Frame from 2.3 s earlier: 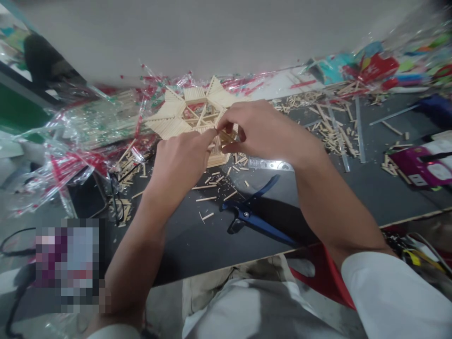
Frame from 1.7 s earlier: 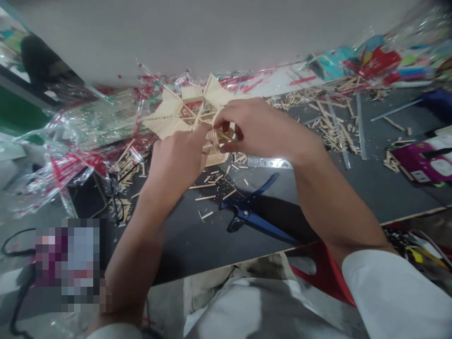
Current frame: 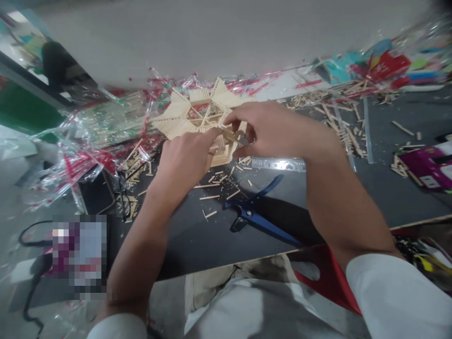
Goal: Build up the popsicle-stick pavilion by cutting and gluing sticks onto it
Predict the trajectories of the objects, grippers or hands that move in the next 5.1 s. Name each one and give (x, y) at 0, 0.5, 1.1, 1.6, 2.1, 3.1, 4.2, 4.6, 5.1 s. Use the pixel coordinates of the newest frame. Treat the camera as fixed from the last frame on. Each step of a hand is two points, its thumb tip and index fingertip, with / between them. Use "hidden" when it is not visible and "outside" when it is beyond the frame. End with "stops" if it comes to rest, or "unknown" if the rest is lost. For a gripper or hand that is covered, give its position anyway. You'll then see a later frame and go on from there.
short wooden stick: hidden hidden hidden hidden (239, 155) (229, 147) stops
left hand: (211, 147)/(219, 133) (211, 150)/(218, 141) (216, 170)/(217, 144) (226, 190)/(228, 199) (241, 164)/(249, 172) (231, 146)/(239, 159) (230, 155)/(231, 157) stops
right hand: (234, 155)/(225, 137) (231, 153)/(228, 143) (234, 151)/(229, 143) (251, 135)/(246, 119) (242, 126)/(234, 132) (231, 132)/(221, 137) (234, 130)/(224, 137) (223, 134)/(219, 138) (234, 130)/(223, 138)

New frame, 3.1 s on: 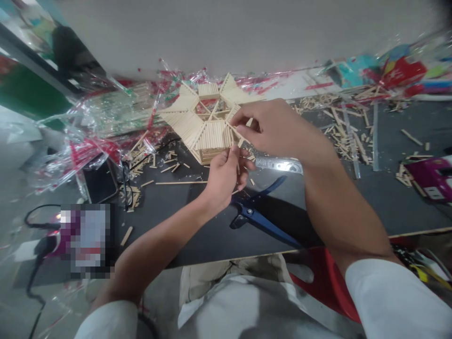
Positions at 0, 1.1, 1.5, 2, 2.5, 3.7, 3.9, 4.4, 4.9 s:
blue cutting pliers: (254, 211) (254, 211) (254, 211) (254, 211) (254, 211) (254, 211) (255, 213) (266, 200) (242, 196)
short wooden stick: (235, 143) (234, 144) (234, 142) (235, 141) (234, 142) (231, 175) (232, 183) (225, 178) hidden
left hand: (238, 143)/(244, 155) (236, 152)/(237, 154) (235, 152)/(235, 153) (236, 149)/(235, 152) (235, 150)/(230, 155) (233, 176)/(235, 175) (236, 181)/(236, 176) (229, 177)/(226, 162) (238, 184)/(231, 164)
right hand: (239, 129)/(228, 133) (242, 127)/(231, 133) (231, 129)/(226, 134) (241, 127)/(230, 134) (244, 126)/(232, 135) (261, 221)/(251, 186) (258, 225)/(251, 190) (273, 209)/(274, 217) (246, 202)/(255, 219)

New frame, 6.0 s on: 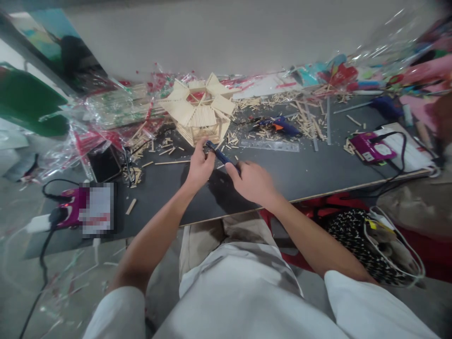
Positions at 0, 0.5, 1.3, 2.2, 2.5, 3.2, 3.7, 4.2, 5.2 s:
blue cutting pliers: (221, 156) (228, 163) (229, 201) (231, 198) (235, 185) (240, 180) stops
short wooden stick: hidden hidden (220, 199) (218, 204) (211, 200) (205, 182) (183, 122) hidden hidden
left hand: (215, 149)/(211, 140) (214, 160)/(205, 142) (216, 206)/(218, 213) (217, 210)/(219, 216) (208, 206)/(210, 207) (201, 187)/(202, 189) (188, 128)/(193, 121) (207, 104)/(210, 103) (210, 105)/(209, 110)
right hand: (226, 164)/(235, 175) (231, 161)/(242, 186) (237, 204)/(256, 224) (236, 202)/(251, 208) (241, 190)/(253, 185) (281, 139)/(283, 141) (275, 137)/(275, 143) (234, 88)/(241, 95) (226, 104)/(223, 107)

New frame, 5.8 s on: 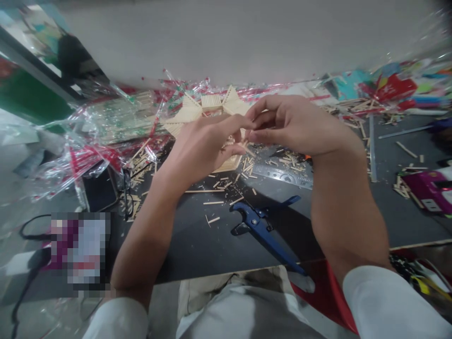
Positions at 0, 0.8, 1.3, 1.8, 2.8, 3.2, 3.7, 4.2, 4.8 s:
blue hot glue gun with orange trigger: (311, 150) (311, 150) (311, 135) (311, 118) (264, 105) (264, 104) (263, 102) (266, 99) (267, 94)
left hand: (242, 150)/(250, 133) (234, 153)/(228, 138) (222, 137)/(212, 120) (215, 132)/(202, 116) (220, 141)/(208, 131) (218, 144)/(208, 133) (217, 138)/(206, 123) (219, 140)/(207, 128) (215, 144)/(212, 127)
right hand: (242, 142)/(244, 128) (302, 147)/(331, 142) unknown

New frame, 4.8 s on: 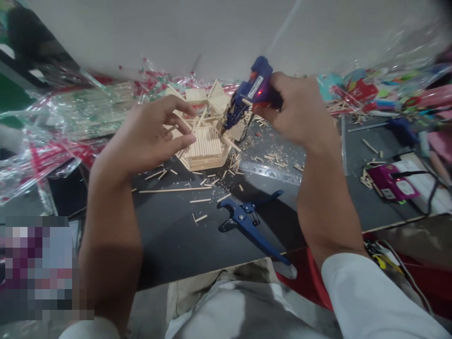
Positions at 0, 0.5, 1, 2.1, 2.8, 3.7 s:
blue hot glue gun with orange trigger: (252, 89) (272, 70) hidden hidden hidden hidden
left hand: (200, 139)/(197, 121) (205, 137)/(197, 120) (203, 142)/(199, 140) (207, 139)/(207, 135) (210, 139)/(209, 138) (214, 143)/(218, 146)
right hand: (254, 109)/(254, 96) (269, 102)/(271, 87) unknown

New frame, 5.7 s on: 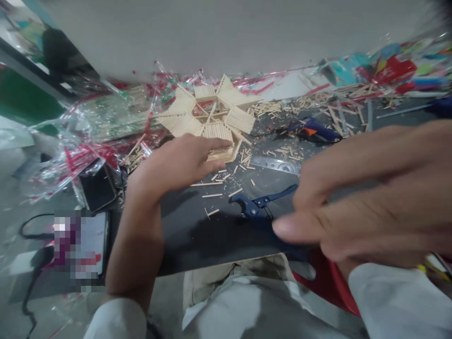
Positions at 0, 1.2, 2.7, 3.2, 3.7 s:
blue hot glue gun with orange trigger: (312, 129) (312, 129) (312, 129) (309, 117) (308, 109)
left hand: (225, 161)/(230, 144) (220, 161)/(223, 143) (217, 161)/(218, 149) (209, 175)/(209, 182) (218, 168)/(209, 183)
right hand: (259, 184)/(255, 174) (231, 132)/(232, 135) (272, 108)/(277, 116) unknown

